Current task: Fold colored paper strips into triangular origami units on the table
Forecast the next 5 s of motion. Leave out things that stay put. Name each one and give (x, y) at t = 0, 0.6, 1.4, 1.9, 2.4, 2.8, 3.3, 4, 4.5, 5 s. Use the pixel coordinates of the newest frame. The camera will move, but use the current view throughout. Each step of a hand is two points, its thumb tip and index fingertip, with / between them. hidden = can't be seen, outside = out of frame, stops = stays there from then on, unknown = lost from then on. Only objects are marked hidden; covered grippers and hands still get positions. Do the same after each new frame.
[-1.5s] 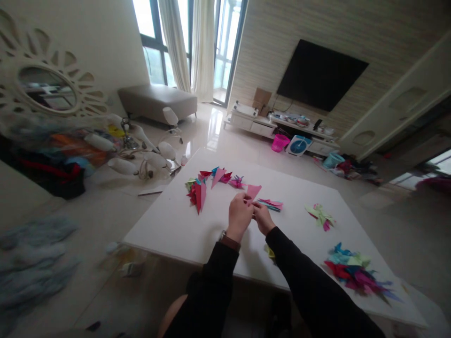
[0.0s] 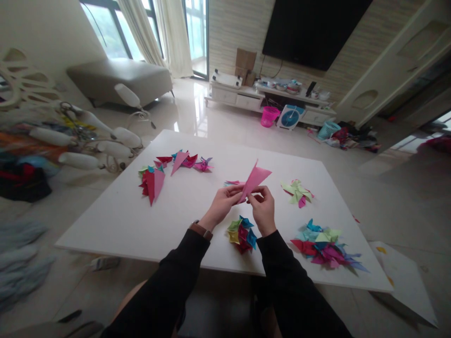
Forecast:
pink folded paper plane: (254, 179) (255, 186) (258, 183) (259, 182) (255, 184) (258, 180) (255, 180) (256, 190) (271, 200) (291, 211)
left hand: (247, 194)/(247, 187) (246, 199)/(243, 193) (247, 195)/(247, 192) (249, 201)/(248, 195) (248, 199)/(245, 193) (248, 197)/(246, 193) (246, 195)/(244, 193) (241, 199)/(238, 198) (243, 210)/(242, 206) (255, 216)/(249, 213)
right hand: (247, 193)/(253, 193) (249, 196)/(260, 194) (252, 193)/(254, 194) (252, 193)/(262, 192) (251, 194)/(256, 192) (249, 192)/(251, 193) (251, 192)/(252, 194) (244, 196)/(243, 196) (253, 201)/(252, 200) (264, 207)/(263, 208)

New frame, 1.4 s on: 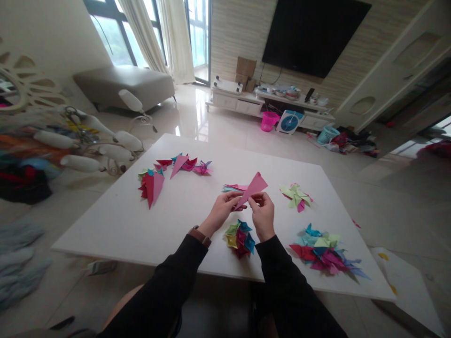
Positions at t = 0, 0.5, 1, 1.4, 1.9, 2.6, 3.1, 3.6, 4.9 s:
pink folded paper plane: (254, 187) (256, 185) (252, 186) (254, 184) (252, 184) (254, 190) (264, 195) (274, 200) (262, 205)
left hand: (245, 199)/(245, 196) (247, 205)/(246, 199) (246, 202)/(243, 197) (246, 201)/(244, 197) (244, 199)/(242, 196) (238, 203)/(236, 202) (240, 213)/(239, 210) (252, 220)/(246, 217) (241, 215)/(238, 217)
right hand: (249, 197)/(252, 198) (250, 197)/(259, 196) (249, 198)/(254, 195) (247, 195)/(249, 196) (249, 196)/(250, 197) (241, 199)/(241, 200) (251, 204)/(250, 204) (261, 211)/(261, 211) (265, 208)/(268, 207)

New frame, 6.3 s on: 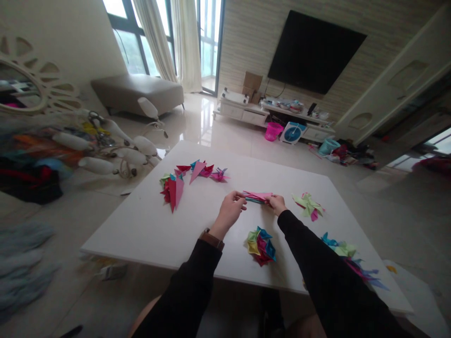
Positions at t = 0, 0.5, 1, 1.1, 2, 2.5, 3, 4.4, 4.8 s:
pink folded paper plane: (178, 191) (178, 191) (178, 191) (178, 191) (226, 191) (260, 192) (268, 189) stops
left hand: (243, 201)/(245, 199) (243, 202)/(246, 200) (241, 195)/(242, 192) (239, 194)/(240, 191) (230, 194)/(232, 189) (256, 214)/(258, 205) (274, 211)/(270, 201) (275, 208)/(268, 203) (275, 208)/(267, 203)
right hand: (263, 197)/(267, 198) (269, 199)/(273, 199) (196, 214)/(190, 203) (188, 213)/(181, 202) unknown

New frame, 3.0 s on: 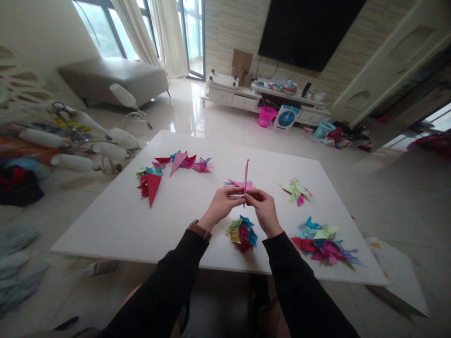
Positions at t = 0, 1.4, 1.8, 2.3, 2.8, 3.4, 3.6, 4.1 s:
pink folded paper plane: (246, 177) (244, 179) (242, 178) (241, 178) (252, 182) (251, 182) (251, 182) (255, 180)
right hand: (244, 195)/(246, 194) (249, 194)/(251, 193) (248, 194)/(249, 187) (252, 195)/(248, 192) (255, 193)/(258, 189) stops

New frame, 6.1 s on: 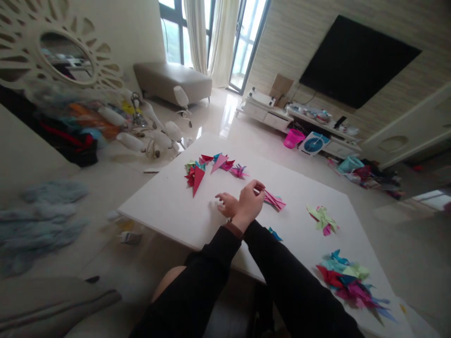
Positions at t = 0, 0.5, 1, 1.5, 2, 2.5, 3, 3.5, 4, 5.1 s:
red folded paper plane: (198, 178) (199, 180) (234, 187) (282, 198) (292, 192) (288, 193) (284, 193) (279, 192) (280, 191) (299, 205)
left hand: (264, 195)/(266, 192) (252, 187)/(255, 184) (250, 189)/(253, 186) (285, 216)/(283, 209) (300, 207)/(294, 203) (300, 207)/(295, 205) (291, 205)/(289, 203) (291, 207)/(285, 205) (294, 207)/(290, 208) (299, 223)/(295, 224)

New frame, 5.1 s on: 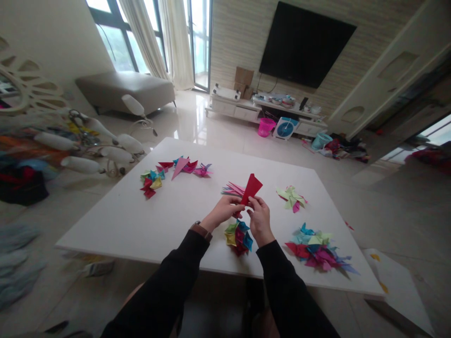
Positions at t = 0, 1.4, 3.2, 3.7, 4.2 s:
red folded paper plane: (251, 190) (242, 197) (237, 191) stops
left hand: (247, 208)/(246, 210) (223, 187)/(220, 185) (205, 187)/(207, 183) (194, 180)/(194, 176) (195, 182)/(196, 178)

